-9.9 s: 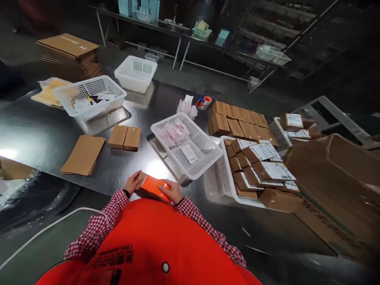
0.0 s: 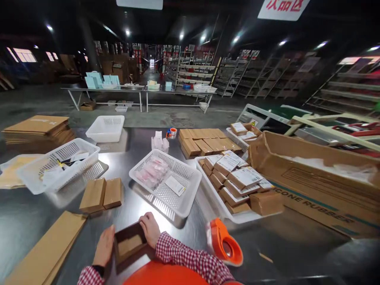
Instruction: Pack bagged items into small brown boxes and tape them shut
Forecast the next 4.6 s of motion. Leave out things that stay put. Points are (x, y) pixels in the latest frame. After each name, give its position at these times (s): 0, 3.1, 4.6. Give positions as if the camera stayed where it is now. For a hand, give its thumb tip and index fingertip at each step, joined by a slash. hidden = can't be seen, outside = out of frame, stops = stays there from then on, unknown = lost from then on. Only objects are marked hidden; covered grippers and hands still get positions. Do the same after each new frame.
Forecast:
orange tape dispenser: (224, 242) (224, 242) (179, 249)
small brown cardboard box: (131, 244) (135, 253) (138, 248)
left hand: (117, 228)/(118, 228) (130, 273)/(128, 254) (124, 241)/(123, 233)

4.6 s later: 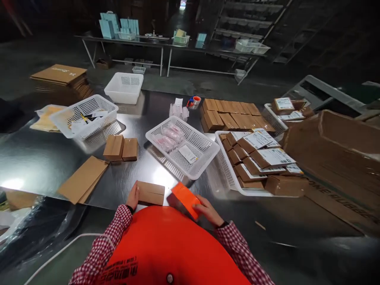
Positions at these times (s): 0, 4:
orange tape dispenser: (186, 200) (140, 187)
right hand: (190, 202)/(188, 202) (138, 189)/(136, 186)

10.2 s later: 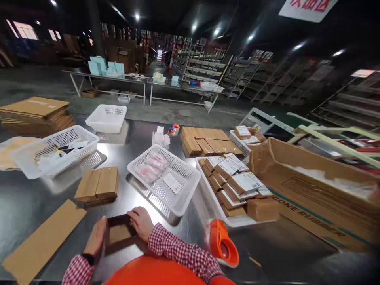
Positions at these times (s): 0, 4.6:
orange tape dispenser: (223, 243) (192, 233)
right hand: (131, 220)/(126, 214) (199, 231)/(195, 225)

